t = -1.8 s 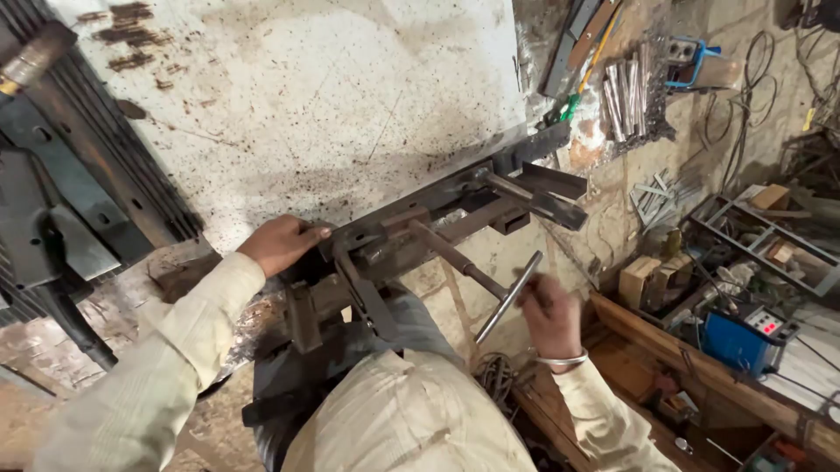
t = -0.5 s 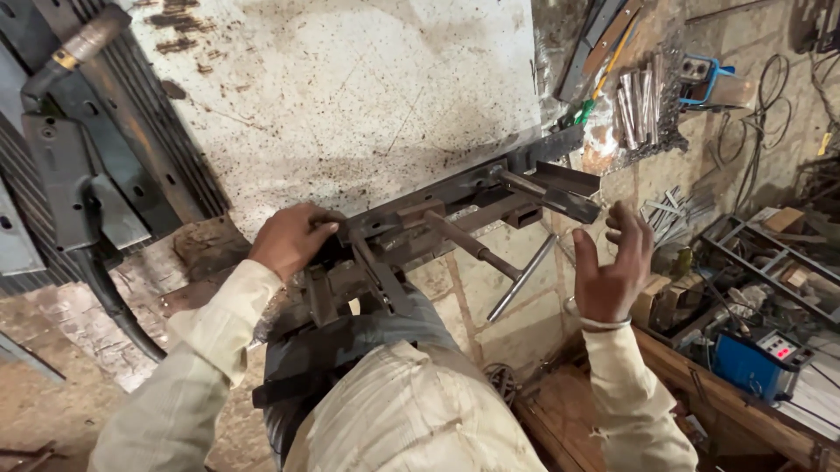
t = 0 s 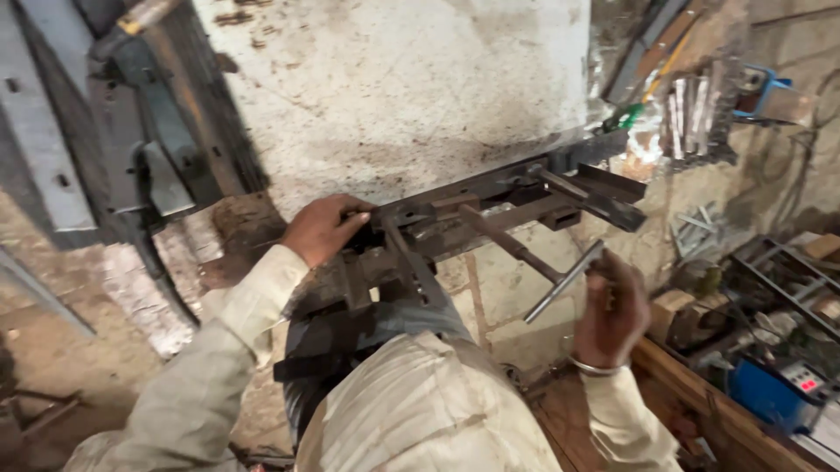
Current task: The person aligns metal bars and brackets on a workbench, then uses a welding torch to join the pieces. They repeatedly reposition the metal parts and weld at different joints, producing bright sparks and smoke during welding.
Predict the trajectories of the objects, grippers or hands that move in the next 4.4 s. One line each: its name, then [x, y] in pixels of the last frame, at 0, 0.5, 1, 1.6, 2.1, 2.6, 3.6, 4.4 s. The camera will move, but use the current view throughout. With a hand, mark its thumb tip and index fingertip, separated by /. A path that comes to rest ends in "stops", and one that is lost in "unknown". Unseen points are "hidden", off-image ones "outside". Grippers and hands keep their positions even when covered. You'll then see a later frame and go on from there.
flat steel bar with welded pin: [459, 194] [459, 194] [466, 191] [438, 191] [451, 174] [452, 188] [430, 197] [444, 193]
shiny steel pin: hidden hidden hidden hidden hidden [587, 53] [389, 119] [422, 124]
left hand: [366, 218]/[367, 209] [358, 217]/[358, 210] [360, 211]/[354, 215] [342, 207]/[332, 207] [327, 207]/[313, 206] [345, 216]/[346, 208] [346, 228]/[361, 208] [351, 221]/[354, 205]
right hand: [593, 276]/[605, 255] [543, 228]/[544, 173] [407, 146]/[392, 117] [665, 128]/[669, 115] [624, 126]/[642, 120] [562, 22]/[562, 18] [382, 134]/[384, 125] [432, 135]/[439, 115]

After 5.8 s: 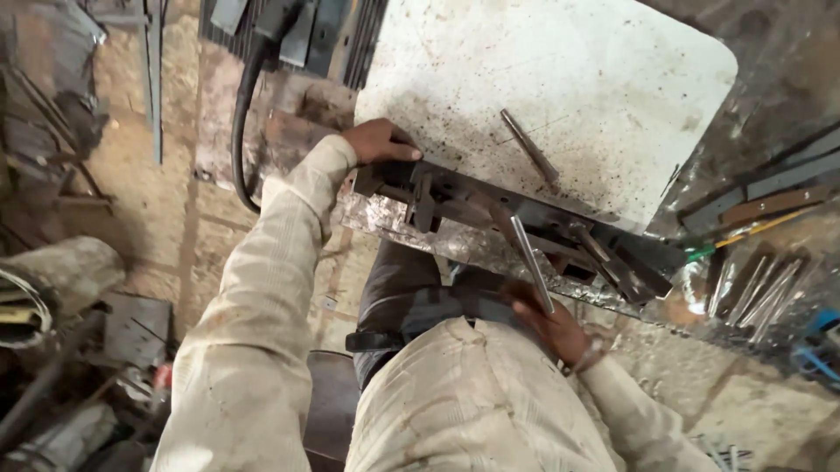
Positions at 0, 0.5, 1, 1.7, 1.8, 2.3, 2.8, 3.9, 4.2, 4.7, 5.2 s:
T-handle clamp screw: [528, 257] [539, 258] [520, 247] [492, 259] [493, 262] [496, 270] [511, 280] [513, 250] stops
flat steel bar with welded pin: [499, 201] [502, 199] [502, 199] [502, 199] [502, 199] [502, 199] [509, 203] [498, 198] [489, 200] [477, 196] [478, 196]
shiny steel pin: [529, 147] [529, 147] [529, 147] [529, 147] [529, 147] [529, 147] [529, 147] [529, 147] [509, 128] [469, 135] [469, 124]
left hand: [417, 160]/[411, 153] [416, 236]/[429, 171] [407, 241]/[415, 201] [414, 224]/[430, 190] [414, 223]/[430, 187] [405, 146]/[414, 128] [411, 163]/[421, 158] [407, 152]/[423, 154] stops
right hand: [514, 308]/[512, 283] [479, 245]/[497, 238] [474, 231]/[483, 232] [481, 239]/[490, 232] [479, 249]/[490, 241] [475, 254]/[491, 251] [464, 244]/[484, 244] [570, 156]/[591, 143] [501, 133]/[522, 123] [465, 111]/[474, 114] [467, 105]/[473, 107]

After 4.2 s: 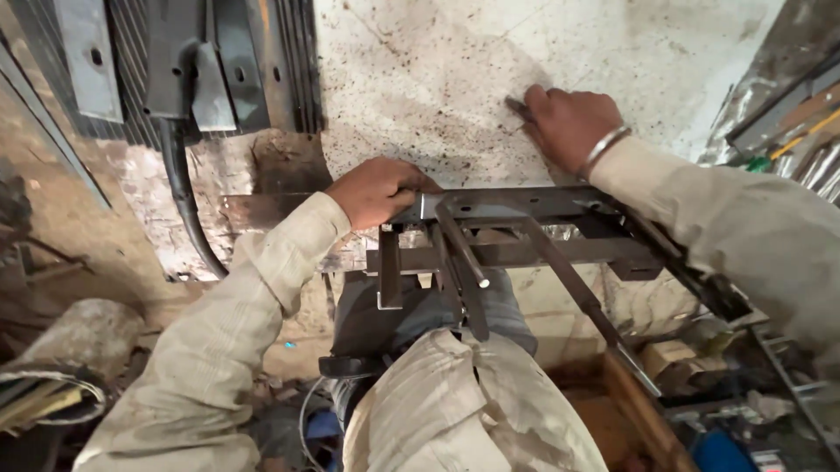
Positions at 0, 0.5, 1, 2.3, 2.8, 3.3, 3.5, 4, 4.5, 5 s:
flat steel bar with welded pin: [518, 205] [503, 205] [502, 203] [541, 203] [542, 208] [535, 206] [534, 206] [535, 203] [517, 182] [505, 164]
shiny steel pin: [522, 111] [488, 163] [487, 153] [587, 79] stops
short dark metal channel piece: [719, 296] hidden hidden [721, 289] [723, 296] [732, 165] [670, 126] [678, 76] stops
left hand: [411, 197]/[432, 189] [415, 199]/[435, 191] [419, 196]/[438, 189] [411, 195]/[405, 181] [418, 201]/[411, 181] [413, 205]/[415, 182] [411, 203]/[410, 186] [421, 204]/[434, 187] [419, 208]/[415, 199] [424, 184]/[416, 174]
right hand: [521, 133]/[542, 111] [485, 154]/[494, 147] [490, 153]/[495, 146] [721, 317]/[771, 297] [726, 325]/[765, 310] [744, 184]/[772, 173] [692, 125]/[707, 110] [607, 206]/[605, 179] [548, 174]/[548, 168] [545, 157]/[549, 146]

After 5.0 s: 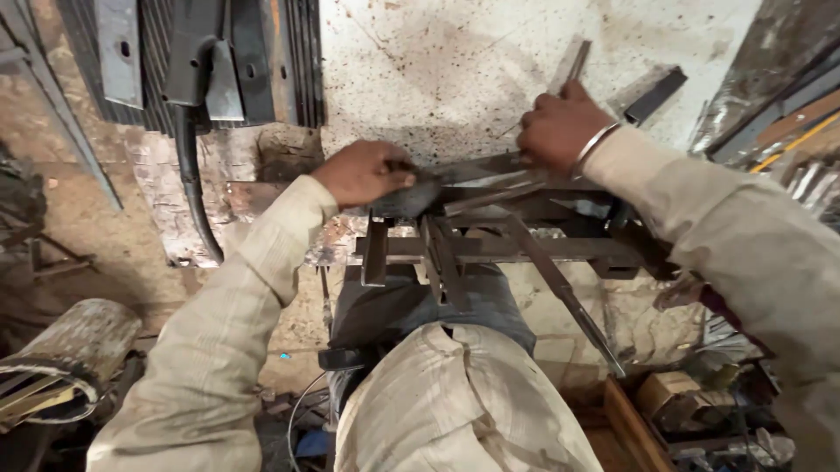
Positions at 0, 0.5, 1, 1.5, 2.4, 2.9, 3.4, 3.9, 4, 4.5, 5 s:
flat steel bar with welded pin: [492, 168] [518, 142] [507, 146] stops
tapered steel punch: [492, 198] [465, 208] [526, 124] [527, 145] [501, 142] [623, 53] [611, 89] [521, 133] [470, 160] [410, 118] [382, 114]
left hand: [414, 182]/[409, 174] [421, 134]/[414, 131] [415, 200]/[437, 203] [382, 190]/[379, 200] [398, 214]/[437, 210] [411, 213]/[439, 210] [403, 201]/[431, 204] [326, 144]/[343, 138] [322, 154]/[340, 145] [284, 245]/[298, 219] [259, 238]/[273, 218]
right hand: [530, 163]/[534, 152] [486, 192]/[488, 182] [530, 137]/[553, 121] [536, 164]/[553, 146] [513, 157]/[530, 137] [622, 85]/[650, 71] [610, 115]/[632, 112] [530, 158]/[539, 136] [493, 176]/[499, 162] [422, 125]/[434, 112] [404, 133]/[416, 121]

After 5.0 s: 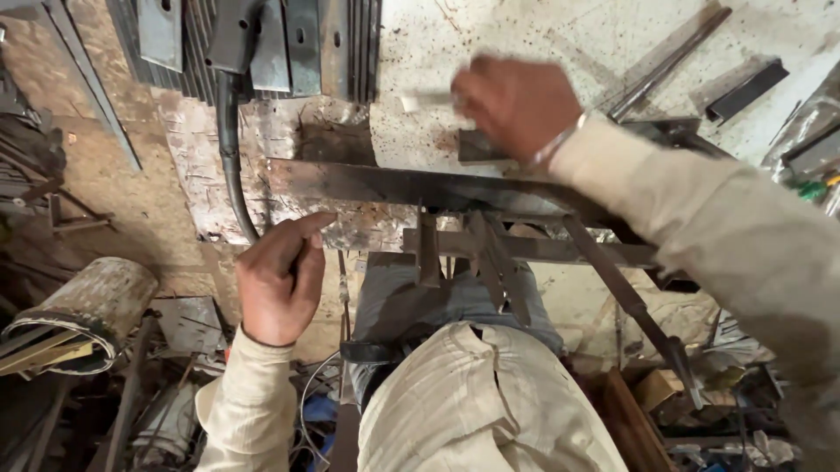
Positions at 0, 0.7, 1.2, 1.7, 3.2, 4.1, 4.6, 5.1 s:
flat steel bar with welded pin: [505, 144] [583, 150] [598, 153] [618, 216] [592, 215] [590, 214] [564, 202] [556, 202]
tapered steel punch: [440, 101] [513, 86] stops
left hand: [309, 235]/[324, 214] [481, 163]/[467, 151] [479, 175]/[478, 135] [505, 193]/[487, 184] [483, 197]/[475, 189] [464, 198]/[489, 185] [472, 184]/[461, 183] [462, 192]/[465, 187]
right hand: [467, 126]/[480, 113] [712, 112]/[724, 100] [763, 210]/[795, 217] [788, 281]/[807, 294] [746, 298]/[768, 307] [722, 308]/[749, 284] [625, 213]/[616, 186] [605, 189]/[600, 187]

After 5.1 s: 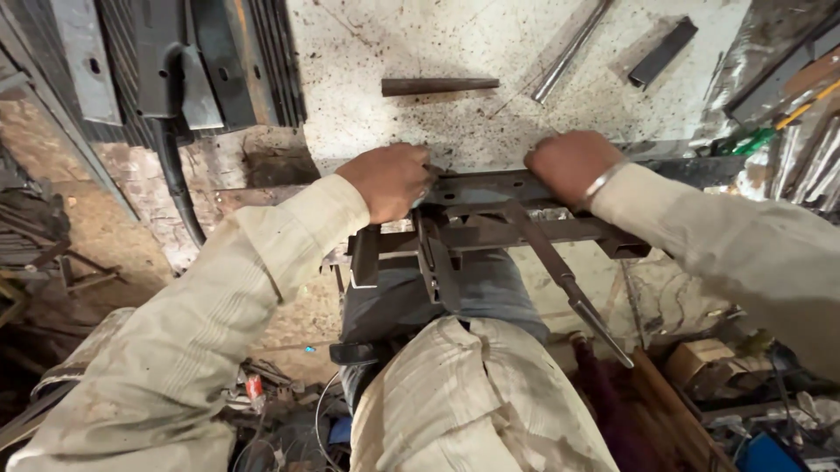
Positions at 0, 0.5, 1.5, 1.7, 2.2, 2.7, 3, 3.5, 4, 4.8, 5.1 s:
flat steel bar with welded pin: [505, 190] [517, 189] [512, 187] [525, 193] [514, 187] [519, 183] [518, 179] [519, 180] [525, 183] stops
short dark metal channel piece: [661, 52] [661, 52] [661, 52] [661, 52] [659, 55] [764, 162] [731, 295] [709, 288] [717, 291] [677, 260] [677, 260]
left hand: [410, 195]/[413, 190] [420, 194]/[416, 192] [425, 185]/[434, 178] [432, 181]/[419, 173] [408, 186]/[417, 169] [414, 182]/[428, 167] [417, 180]/[416, 160] [415, 179]/[424, 154] [419, 181]/[424, 158] [415, 186]/[439, 170] [415, 190]/[443, 177]
right hand: [549, 170]/[545, 169] [552, 175]/[551, 162] [563, 174]/[551, 160] [602, 151]/[606, 128] [681, 96]/[675, 53] [757, 208]/[805, 167] [762, 345]/[775, 331] [734, 333]/[731, 318] [737, 327]/[741, 317] [730, 198]/[775, 170] [699, 203]/[728, 191]

